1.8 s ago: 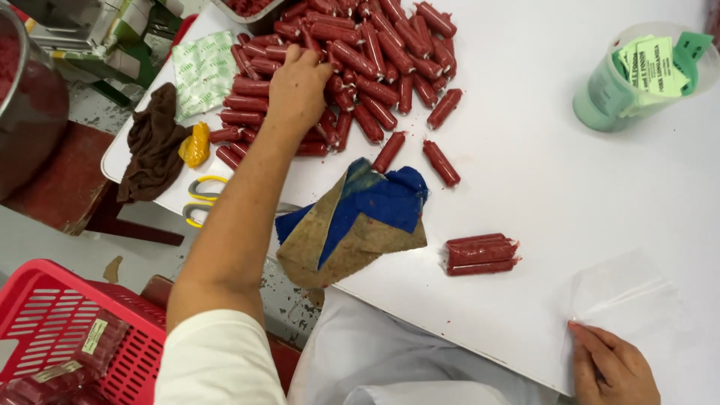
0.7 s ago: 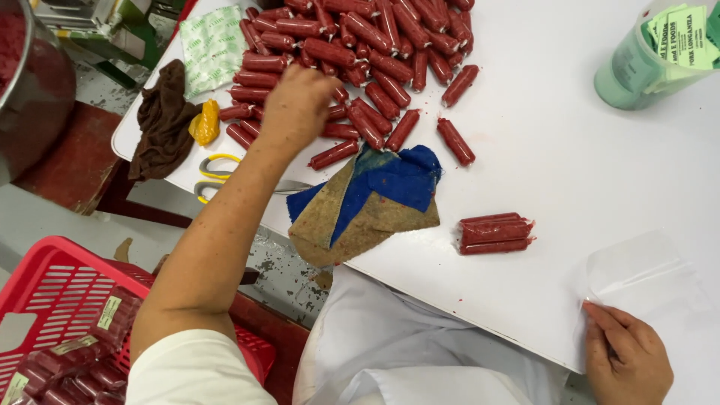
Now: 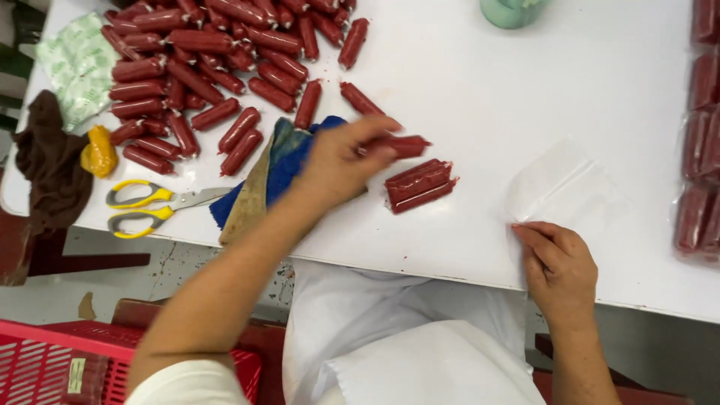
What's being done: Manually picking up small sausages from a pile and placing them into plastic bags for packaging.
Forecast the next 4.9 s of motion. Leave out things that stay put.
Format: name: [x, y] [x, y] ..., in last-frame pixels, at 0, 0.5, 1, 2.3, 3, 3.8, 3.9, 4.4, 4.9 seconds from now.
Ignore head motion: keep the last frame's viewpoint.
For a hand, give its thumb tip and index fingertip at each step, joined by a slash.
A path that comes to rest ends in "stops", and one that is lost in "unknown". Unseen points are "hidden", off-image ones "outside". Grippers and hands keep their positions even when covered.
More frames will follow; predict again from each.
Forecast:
clear plastic bag: [562, 189] [564, 189] [557, 194] [569, 250] [513, 227] [469, 214] [470, 207] [465, 231] [457, 230]
bunch of red sausages: [420, 186] [420, 186] [438, 193] [478, 274] [498, 221] [479, 218] [481, 211] [472, 227] [467, 225]
small red sausage: [396, 147] [422, 151] [440, 179] hidden hidden hidden hidden hidden hidden
left hand: [389, 151]/[397, 128] [411, 156]/[423, 140] [423, 212]/[461, 191] [488, 294]/[485, 277] [460, 248]/[463, 232] [464, 236]/[463, 215] [455, 225]/[473, 208] [427, 262]/[473, 235] [200, 82]/[198, 85]
right hand: [538, 248]/[519, 230] [537, 246]/[519, 230] [538, 262]/[509, 235] [500, 290]/[491, 232] [469, 287]/[450, 230] [511, 225]/[517, 209] [514, 221]/[513, 206] [500, 230]/[501, 205] [500, 233]/[497, 208]

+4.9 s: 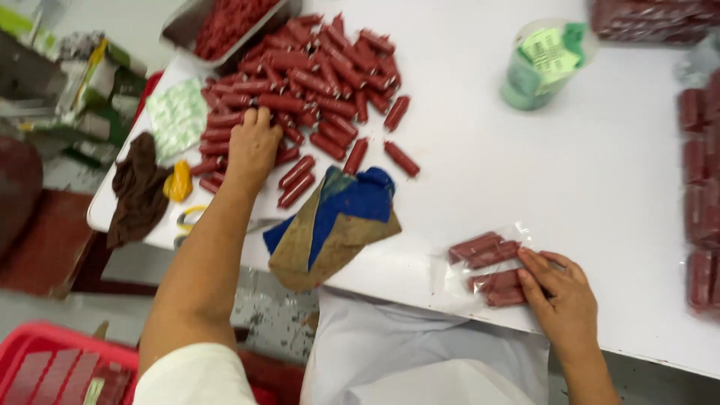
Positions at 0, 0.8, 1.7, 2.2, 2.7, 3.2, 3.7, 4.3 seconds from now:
clear plastic bag: [484, 270] [484, 269] [526, 251] [536, 250] [521, 261] [527, 242] [526, 243] [541, 243]
bunch of red sausages: [493, 268] [492, 265] [522, 248] [539, 251] [537, 244] [541, 226] [535, 233] [545, 233]
small red sausage: hidden [403, 282] [524, 247] [541, 247] [539, 242] [543, 225] [536, 232] [545, 233]
left hand: [276, 134]/[273, 136] [388, 277]/[397, 268] [541, 291]/[532, 249] [478, 258]/[468, 245] [470, 278]/[464, 280] [469, 265]/[460, 268] [515, 241]/[521, 234] [542, 272]/[527, 240]
right hand: [523, 275]/[519, 253] [522, 271]/[525, 250] [547, 254]/[537, 233] [496, 273]/[490, 237] [500, 253]/[493, 242] [510, 238]/[500, 222] [532, 300]/[525, 296] [529, 292]/[528, 287]

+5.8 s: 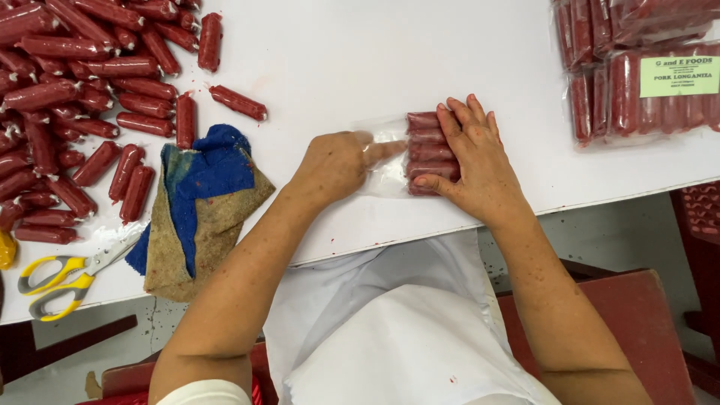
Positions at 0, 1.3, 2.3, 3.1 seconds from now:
clear plastic bag: [411, 155] [405, 155] [392, 157] [392, 157]
left hand: [368, 158]/[400, 148] [314, 177]/[250, 117] [195, 240]/[176, 259] [173, 226]/[157, 211]
right hand: [411, 181]/[438, 107] [427, 156]/[436, 106] outside outside

